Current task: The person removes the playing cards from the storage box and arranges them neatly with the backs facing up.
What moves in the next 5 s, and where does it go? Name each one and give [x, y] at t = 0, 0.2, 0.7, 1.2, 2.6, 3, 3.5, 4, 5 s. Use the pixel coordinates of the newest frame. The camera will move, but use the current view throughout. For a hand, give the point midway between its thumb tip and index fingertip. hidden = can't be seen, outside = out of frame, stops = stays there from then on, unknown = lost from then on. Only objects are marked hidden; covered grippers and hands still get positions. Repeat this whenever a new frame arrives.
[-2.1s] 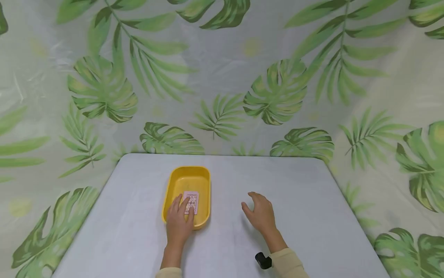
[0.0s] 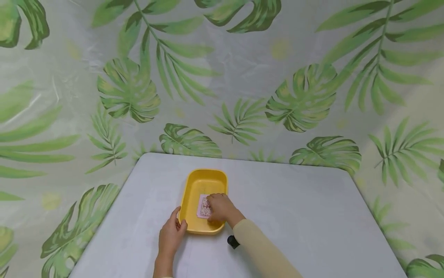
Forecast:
pink-backed playing card: [205, 206] [205, 206] [205, 206] [205, 207] [206, 205] [207, 199] [215, 192] [227, 190] [238, 202]
right hand: [211, 209] [212, 210] [211, 208] [211, 207] [210, 208] [211, 204] [219, 197] [230, 194] [241, 204]

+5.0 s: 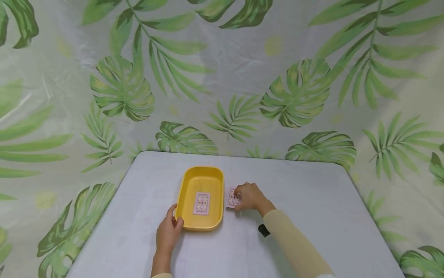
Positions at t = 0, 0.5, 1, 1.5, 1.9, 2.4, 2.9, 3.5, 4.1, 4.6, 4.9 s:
right hand: [238, 201] [238, 205] [239, 206] [237, 202] [233, 191] [213, 193] [208, 202] stops

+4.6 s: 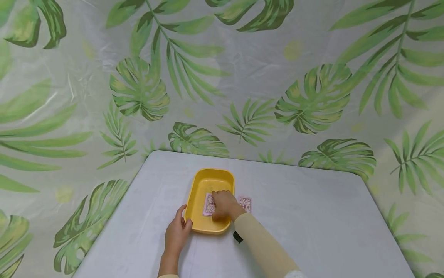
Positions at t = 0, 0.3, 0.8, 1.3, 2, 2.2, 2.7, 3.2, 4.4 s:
pink-backed playing card: [211, 205] [211, 204] [211, 203] [211, 200] [220, 195] [223, 193] [232, 192] [243, 196] [261, 207]
right hand: [217, 203] [216, 205] [215, 206] [217, 207] [227, 201] [230, 199] [238, 198] [248, 202] [267, 212]

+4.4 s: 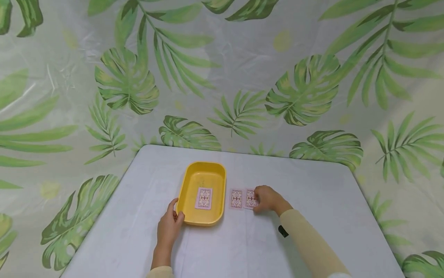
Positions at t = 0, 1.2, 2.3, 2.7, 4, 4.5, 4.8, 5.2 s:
right hand: [259, 204] [256, 200] [230, 186] [222, 190] [210, 199] stops

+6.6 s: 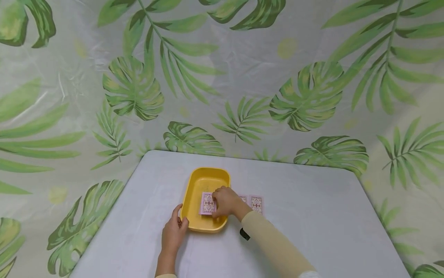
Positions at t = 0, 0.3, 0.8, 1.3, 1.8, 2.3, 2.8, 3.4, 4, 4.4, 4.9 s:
pink-backed playing card: [210, 203] [210, 202] [217, 197] [231, 190] [244, 191] [255, 195] [265, 202] [273, 208] [274, 207] [272, 207] [269, 207]
right hand: [216, 208] [217, 207] [225, 201] [238, 195] [249, 197] [261, 200] [272, 207] [280, 212] [279, 212] [276, 204] [271, 194]

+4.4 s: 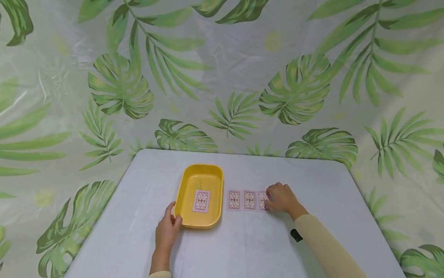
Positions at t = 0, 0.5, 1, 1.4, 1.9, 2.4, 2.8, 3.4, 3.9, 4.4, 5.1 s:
pink-backed playing card: [201, 201] [201, 201] [201, 201] [201, 201] [201, 201] [201, 201] [200, 200] [199, 200] [199, 199] [205, 192] [229, 188]
right hand: [268, 198] [263, 188] [235, 179] [217, 183] [207, 193] [204, 199] [205, 198] [205, 198] [206, 203] [211, 196] [234, 191]

